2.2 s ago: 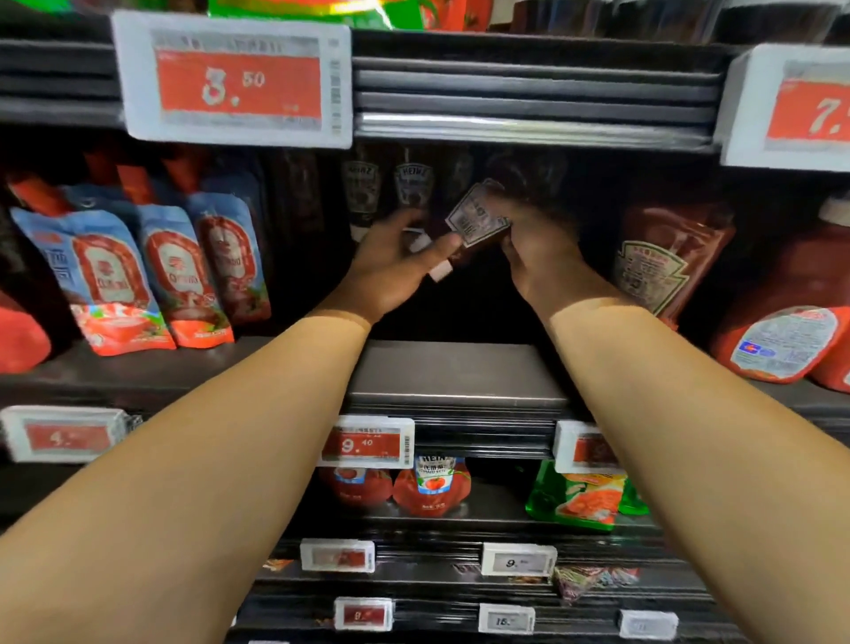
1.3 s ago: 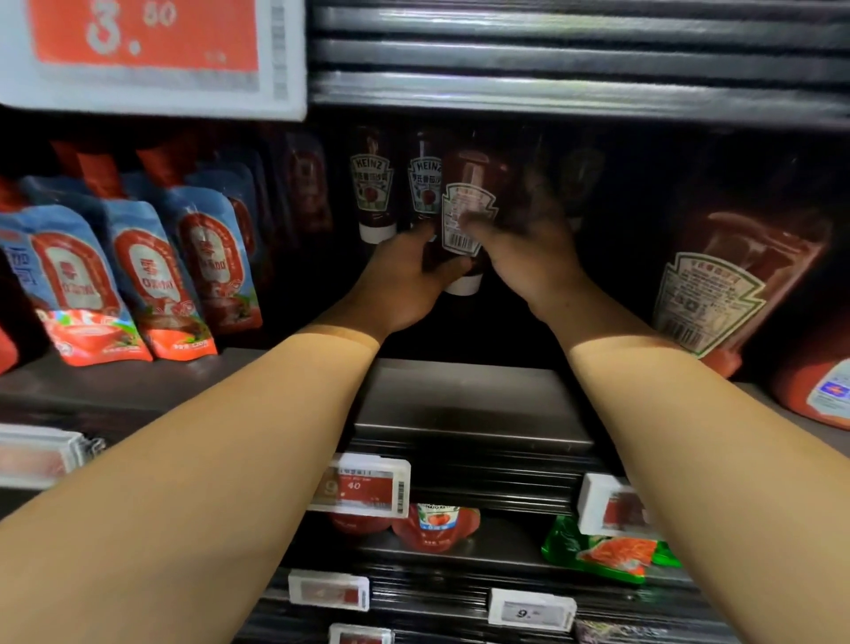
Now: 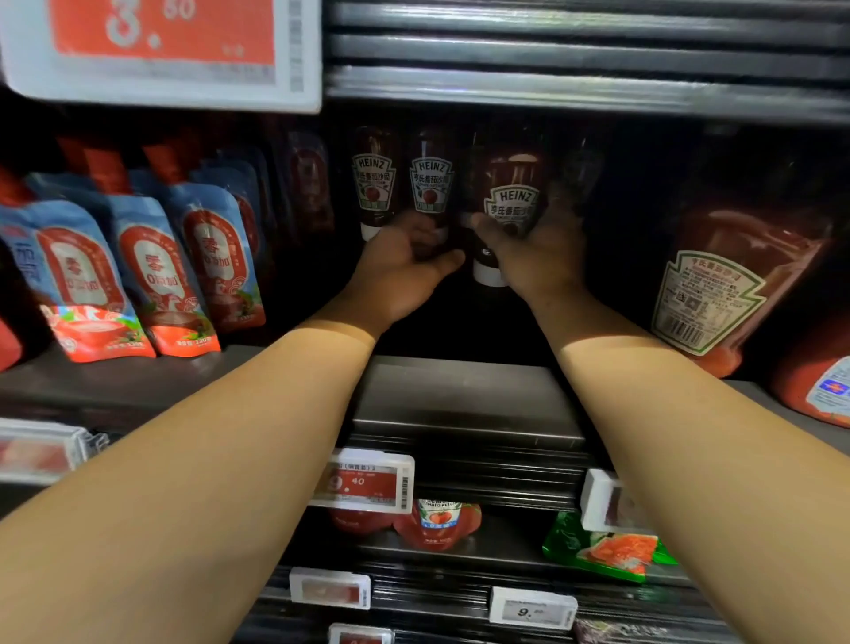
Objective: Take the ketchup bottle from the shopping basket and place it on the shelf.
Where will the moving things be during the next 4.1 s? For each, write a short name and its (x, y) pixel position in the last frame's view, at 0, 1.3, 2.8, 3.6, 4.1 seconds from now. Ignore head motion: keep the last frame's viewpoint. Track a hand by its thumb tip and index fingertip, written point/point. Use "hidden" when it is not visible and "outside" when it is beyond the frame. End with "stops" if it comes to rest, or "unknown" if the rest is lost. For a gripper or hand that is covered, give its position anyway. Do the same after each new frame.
Heinz ketchup bottle: (507, 206) (493, 193) stops
Heinz ketchup bottle: (724, 289) (724, 289) (653, 284) (590, 236) (565, 196)
left hand: (461, 254)/(445, 227) (548, 265)/(526, 256) (636, 309)/(632, 227) (496, 264)/(485, 248) (514, 234)/(458, 200)
right hand: (471, 219)/(525, 187) (637, 420)/(646, 403) (628, 364)/(665, 268) (553, 275)/(593, 230) (539, 229)/(570, 198)

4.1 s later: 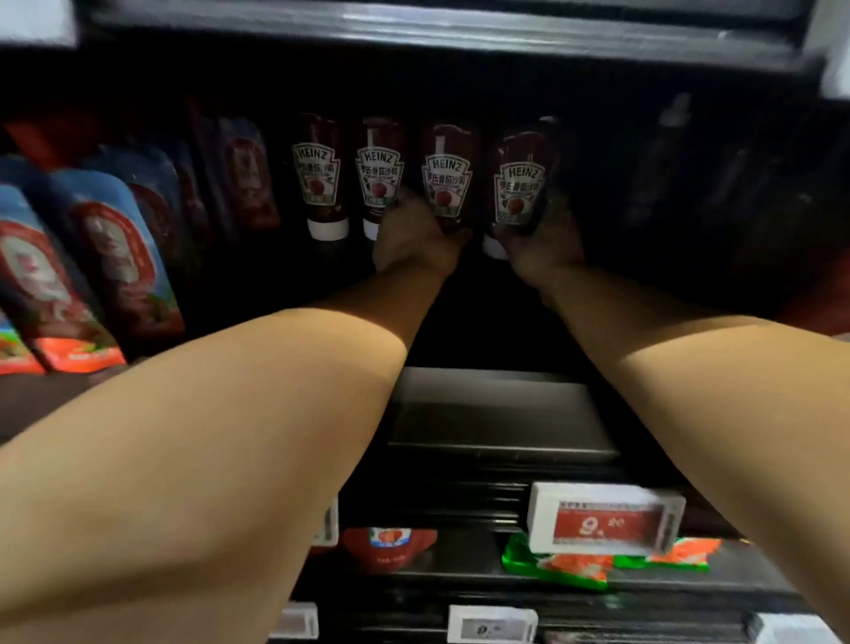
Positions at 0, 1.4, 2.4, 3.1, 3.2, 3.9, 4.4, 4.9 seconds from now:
Heinz ketchup bottle: (519, 190) (510, 181) (497, 198) stops
left hand: (468, 229)/(410, 195) (393, 205)/(293, 180) (366, 237)/(355, 237) (325, 350)/(325, 336) (286, 387)/(286, 375) outside outside outside
right hand: (495, 224)/(526, 192) (433, 214)/(542, 189) (510, 239)/(541, 244) (622, 442)/(637, 416) (672, 543)/(689, 514) outside outside outside

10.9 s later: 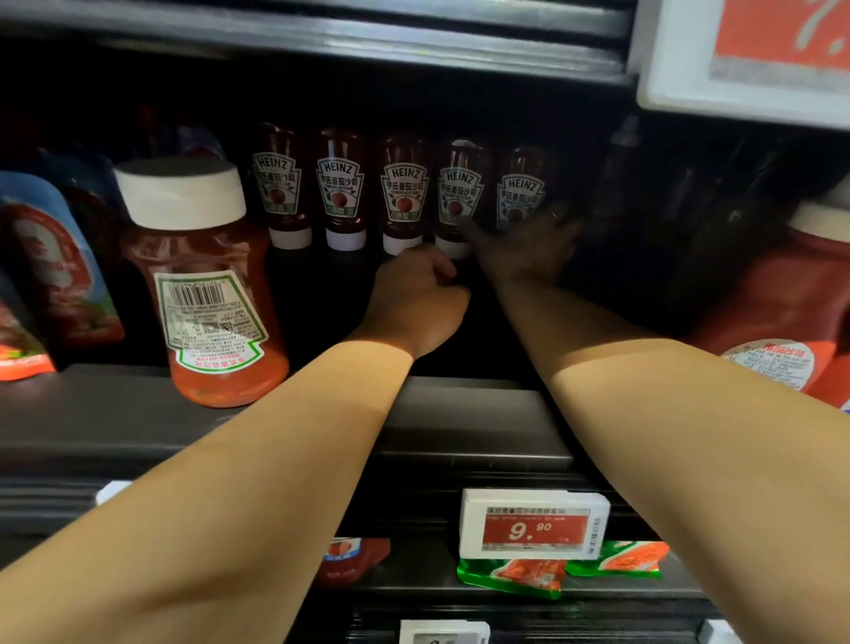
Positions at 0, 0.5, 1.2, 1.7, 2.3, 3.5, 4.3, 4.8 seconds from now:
Heinz ketchup bottle: (206, 285) (206, 285) (208, 273) (265, 318) (296, 277) (288, 241) (261, 201) (261, 193)
left hand: (458, 287)/(462, 270) (456, 290)/(465, 271) (230, 293)/(191, 296) (128, 211)/(259, 269) (356, 364)/(313, 297) (341, 301)/(297, 237) (295, 257)/(239, 215) (303, 238)/(230, 189)
right hand: (459, 215)/(559, 204) (471, 220)/(549, 208) (179, 395)/(232, 348) (320, 317)/(270, 242) (353, 240)/(292, 130) (256, 236)/(290, 164) (281, 234)/(298, 218) (303, 234)/(306, 219)

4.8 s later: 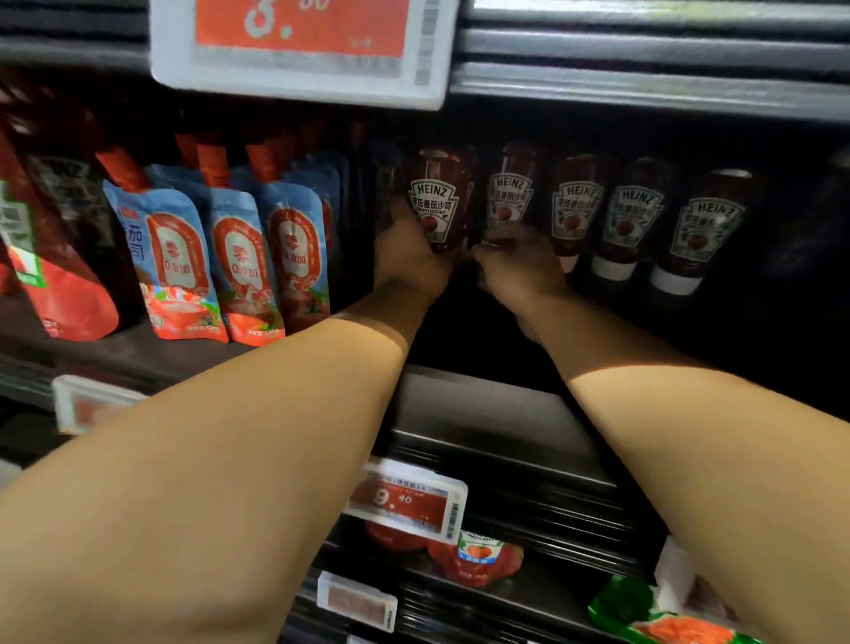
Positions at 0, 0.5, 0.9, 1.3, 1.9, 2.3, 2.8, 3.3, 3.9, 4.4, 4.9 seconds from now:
left hand: (469, 249)/(410, 199) (446, 233)/(398, 171) (447, 229)/(398, 168) (448, 235)/(401, 175) (453, 238)/(397, 182) (449, 244)/(423, 228) (459, 345)/(448, 327) outside outside outside outside
right hand: (471, 245)/(475, 231) (457, 245)/(456, 206) (449, 245)/(454, 207) (449, 242)/(456, 208) (468, 244)/(470, 210) (574, 294)/(575, 272) (746, 445)/(756, 406) outside outside outside outside

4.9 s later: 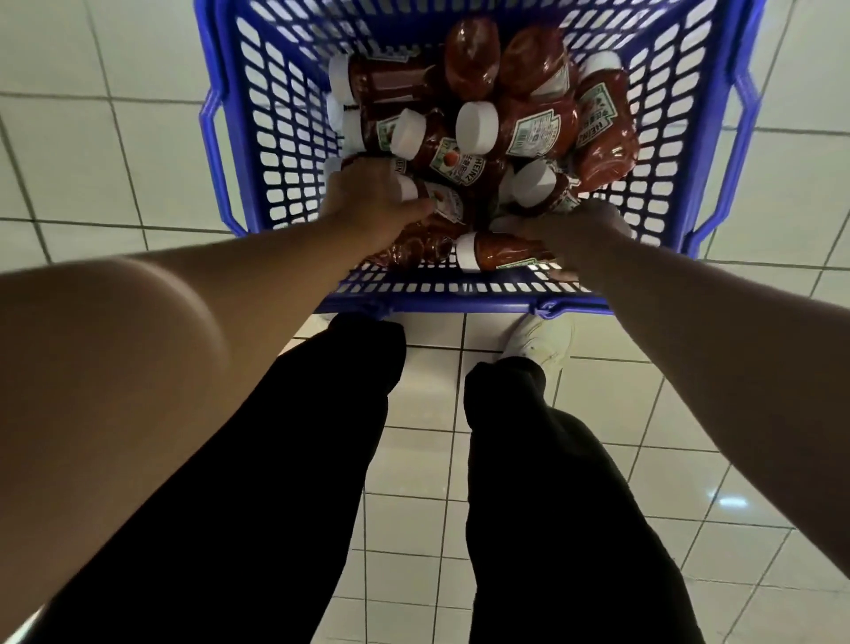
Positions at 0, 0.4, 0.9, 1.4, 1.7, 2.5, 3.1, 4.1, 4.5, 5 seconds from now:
Heinz ketchup bottle: (515, 250) outside hidden hidden hidden hidden hidden hidden hidden hidden

